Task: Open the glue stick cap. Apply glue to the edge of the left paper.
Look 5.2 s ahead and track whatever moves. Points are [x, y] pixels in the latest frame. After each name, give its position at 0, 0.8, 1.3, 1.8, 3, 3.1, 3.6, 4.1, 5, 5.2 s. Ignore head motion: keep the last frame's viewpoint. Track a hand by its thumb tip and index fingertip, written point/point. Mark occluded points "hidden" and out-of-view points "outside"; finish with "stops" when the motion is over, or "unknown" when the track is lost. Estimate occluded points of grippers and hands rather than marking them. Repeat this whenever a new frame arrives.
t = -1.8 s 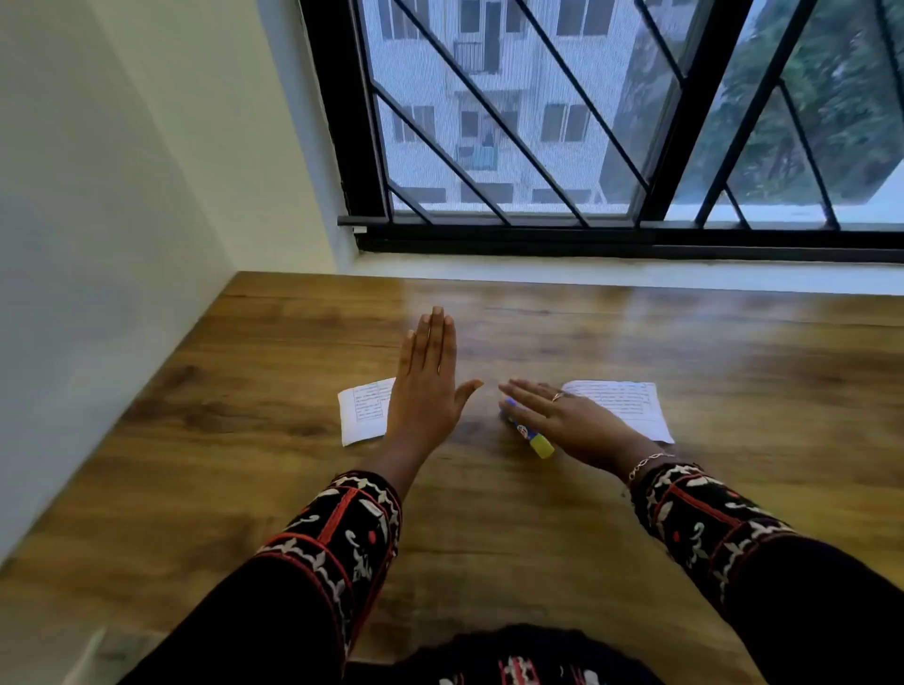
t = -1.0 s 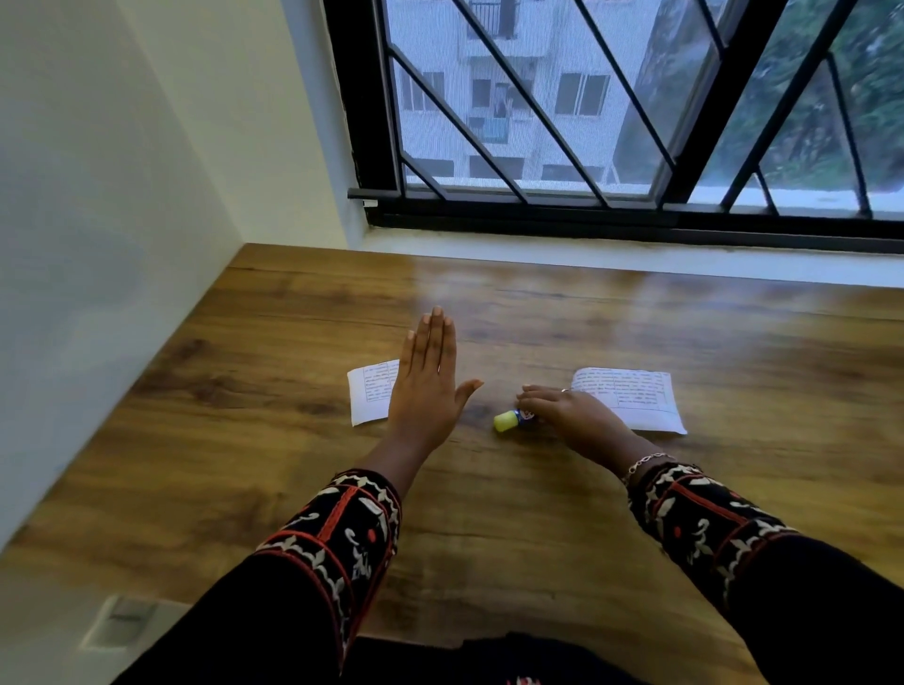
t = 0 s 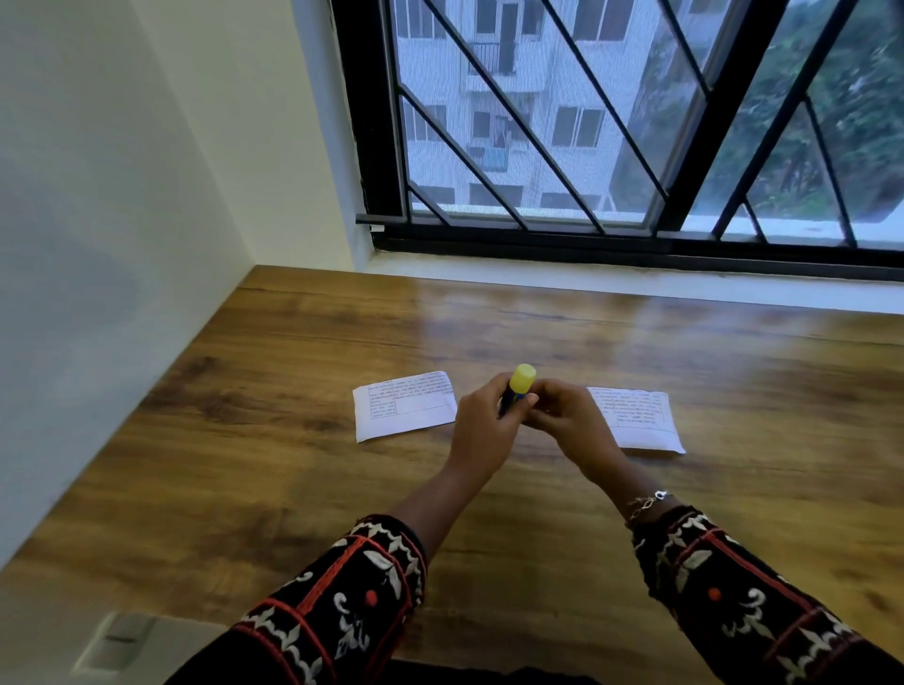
blue glue stick: [510, 398] [506, 393] [495, 384] [498, 382] [549, 365] [542, 355] [553, 362] [552, 362] [542, 363] [539, 367]
yellow glue stick cap: [523, 377] [527, 376] [562, 401] [546, 450] [541, 457] stops
left hand: [532, 392]/[527, 384] [531, 397]/[525, 395] [518, 399]/[508, 382] [522, 396]/[506, 378] [564, 365]/[548, 355] [560, 358]/[546, 347] [565, 361]/[554, 352] [564, 360]/[551, 351] [556, 362]/[545, 350] [553, 365]/[541, 352]
right hand: [515, 412]/[510, 401] [517, 381]/[520, 378] [545, 418]/[552, 401] [539, 465]/[534, 443] [548, 362]/[519, 368] [551, 365]/[524, 357] [555, 363]/[525, 368] [557, 366]/[528, 379] [550, 370]/[520, 387] [550, 369]/[519, 362]

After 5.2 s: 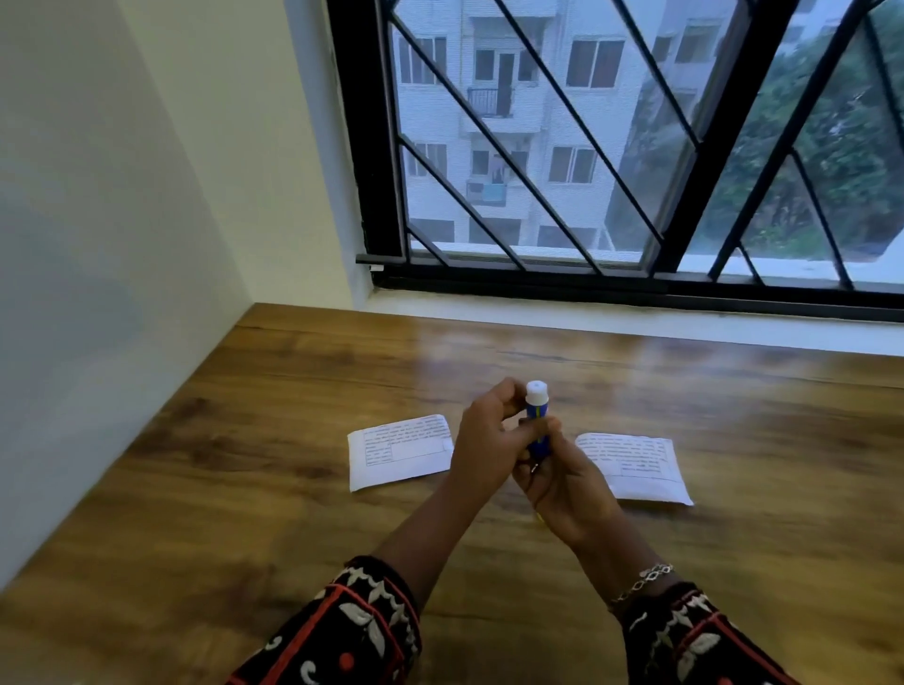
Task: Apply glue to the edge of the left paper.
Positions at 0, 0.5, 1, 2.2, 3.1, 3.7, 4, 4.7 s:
blue glue stick: [538, 418] [559, 418] [560, 425] [511, 410] [415, 449] [423, 453] [446, 456] [493, 462]
white handwritten paper slip: [401, 452] [400, 445] [396, 446] [443, 509] stops
left hand: [553, 417]/[540, 403] [435, 469]/[429, 444] [406, 512]/[410, 497] [474, 523]/[474, 491] [476, 532]/[475, 494] [476, 533]/[475, 492] [476, 529]/[474, 492] [477, 532]/[473, 499]
right hand: [550, 420]/[518, 412] [571, 420]/[543, 415] [574, 424]/[543, 422] [518, 411]/[512, 407] [414, 452]/[411, 444] [427, 457]/[421, 449] [444, 460]/[440, 449] [493, 466]/[489, 457]

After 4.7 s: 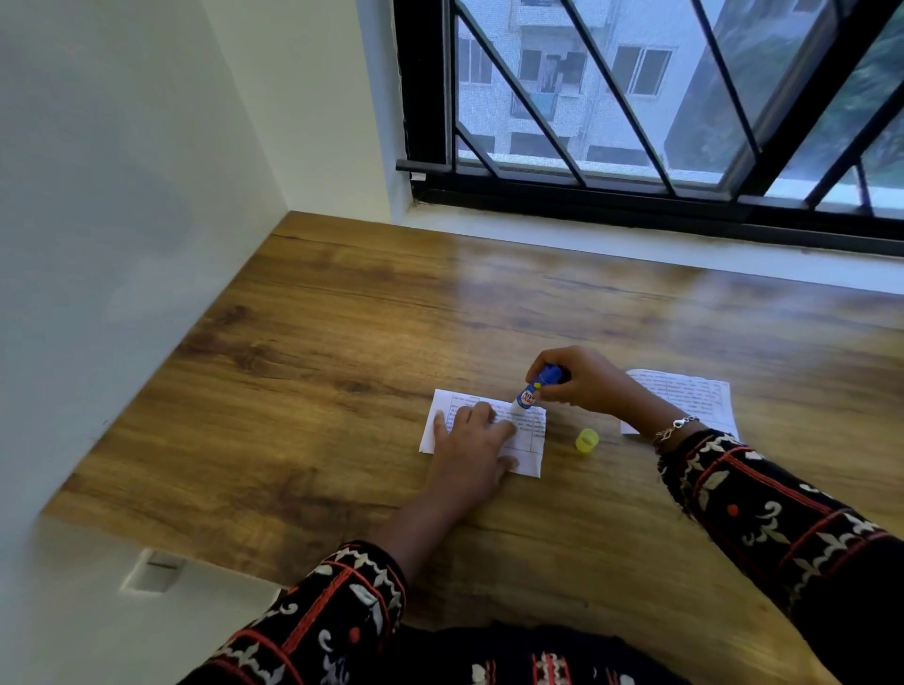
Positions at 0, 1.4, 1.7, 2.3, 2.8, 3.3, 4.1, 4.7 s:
blue glue stick: [535, 390] [537, 361] [537, 367] [550, 391] [558, 401] [586, 382] [537, 329] [514, 328]
white handwritten paper slip: [484, 432] [486, 419] [485, 419] [486, 419] [487, 420] [487, 423] [486, 399] [487, 400]
left hand: [514, 455]/[511, 424] [506, 436]/[505, 405] [507, 435]/[505, 404] [506, 432]/[504, 403] [499, 428]/[497, 406] [478, 432]/[509, 421] [479, 391]/[484, 374] [485, 389]/[488, 369]
right hand: [535, 394]/[531, 384] [528, 365]/[529, 354] [530, 370]/[530, 359] [543, 396]/[543, 384] [550, 403]/[552, 399] [588, 376]/[582, 375] [531, 328]/[534, 326] [506, 330]/[513, 323]

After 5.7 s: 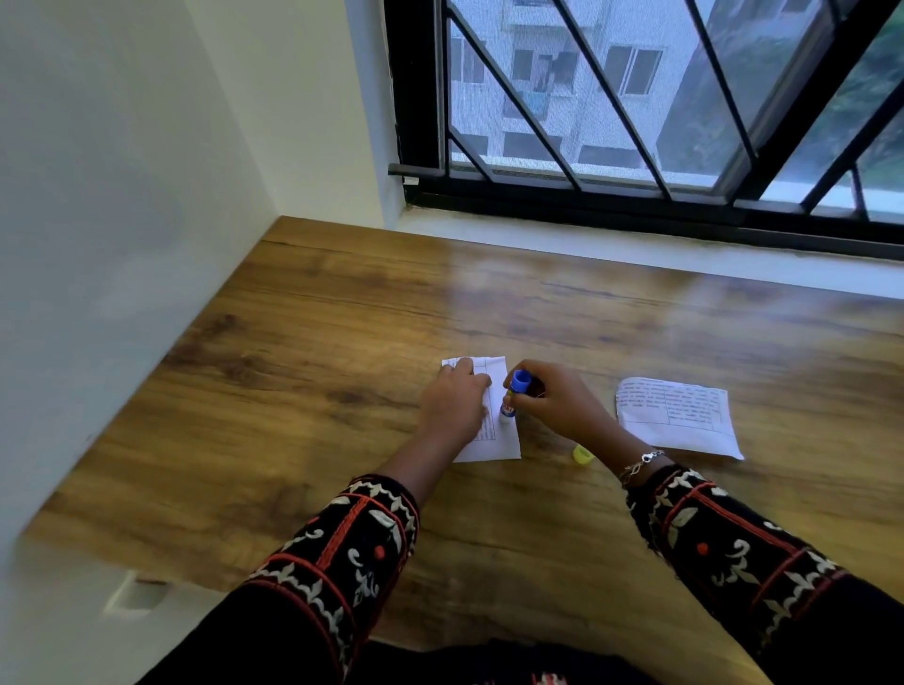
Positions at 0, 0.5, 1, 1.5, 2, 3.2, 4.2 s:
blue glue stick: [514, 394] [520, 426] [547, 401] [554, 385] [548, 364] [538, 413] [610, 373]
left hand: [483, 400]/[483, 376] [485, 402]/[483, 372] [471, 419]/[477, 392] [495, 402]/[466, 375] stops
right hand: [508, 399]/[511, 387] [513, 433]/[514, 419] [546, 398]/[542, 391] [549, 380]/[549, 378] [539, 362]/[546, 359] [528, 417]/[531, 407] [596, 386]/[602, 368]

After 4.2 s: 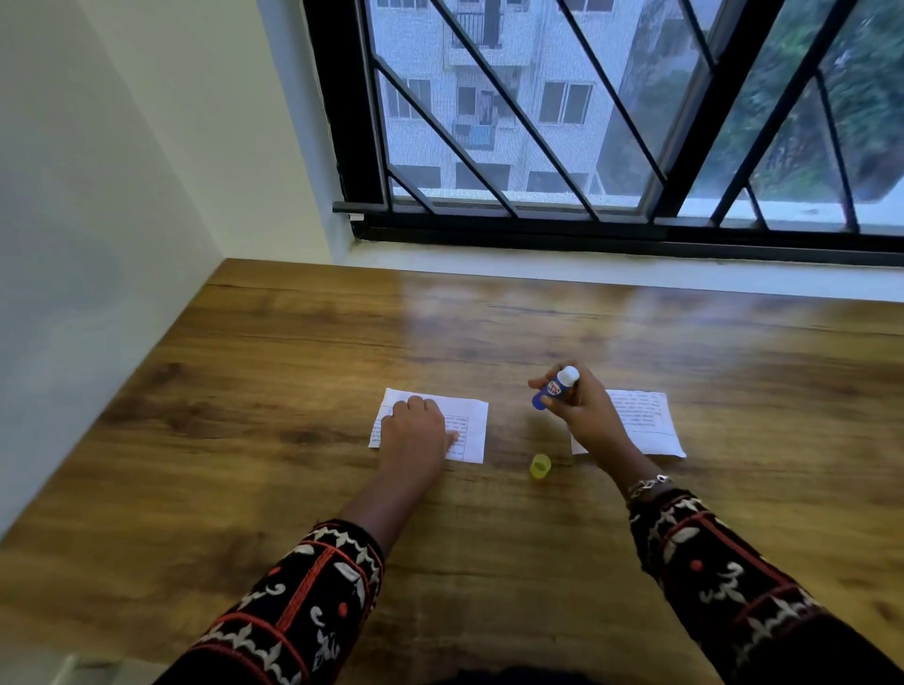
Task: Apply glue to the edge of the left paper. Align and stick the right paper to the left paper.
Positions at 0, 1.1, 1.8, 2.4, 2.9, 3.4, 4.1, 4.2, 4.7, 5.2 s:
white handwritten paper slip: [633, 422] [621, 422] [632, 429] [510, 356] [427, 407] [432, 422] stops
left hand: [453, 423]/[424, 404] [454, 422]/[427, 403] [455, 421]/[427, 401] [403, 353]/[419, 390] [382, 381]/[380, 387] [384, 402]/[381, 400] stops
right hand: [544, 400]/[547, 383] [622, 410]/[612, 382] [633, 421]/[624, 405] [537, 370]/[521, 364] [470, 401]/[472, 394] [485, 412]/[490, 397] [481, 407]/[481, 401] [481, 407]/[481, 400] [474, 408]/[474, 404] [461, 398]/[462, 397]

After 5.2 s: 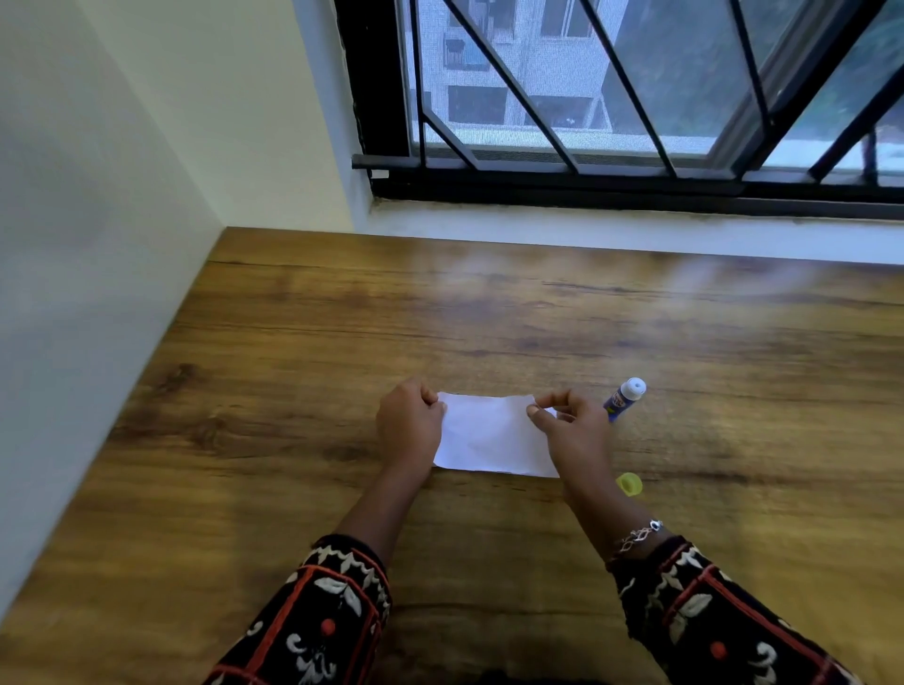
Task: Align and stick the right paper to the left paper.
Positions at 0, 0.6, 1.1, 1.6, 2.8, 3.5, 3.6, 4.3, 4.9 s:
white handwritten paper slip: [494, 434] [492, 435] [493, 424] [509, 405] stops
left hand: [436, 400]/[433, 403] [436, 400]/[433, 404] [427, 394]/[426, 400] [424, 374]/[427, 370] [414, 363]/[414, 360] [422, 368]/[398, 352] [421, 367]/[391, 352] [445, 330]/[453, 328] [434, 313]/[455, 317]
right hand: [531, 407]/[534, 406] [529, 403]/[535, 404] [543, 394]/[547, 395] [575, 372]/[580, 371] [586, 363]/[580, 348] [582, 360]/[574, 372] [583, 361]/[577, 375] [487, 348]/[481, 323] [464, 345]/[480, 332]

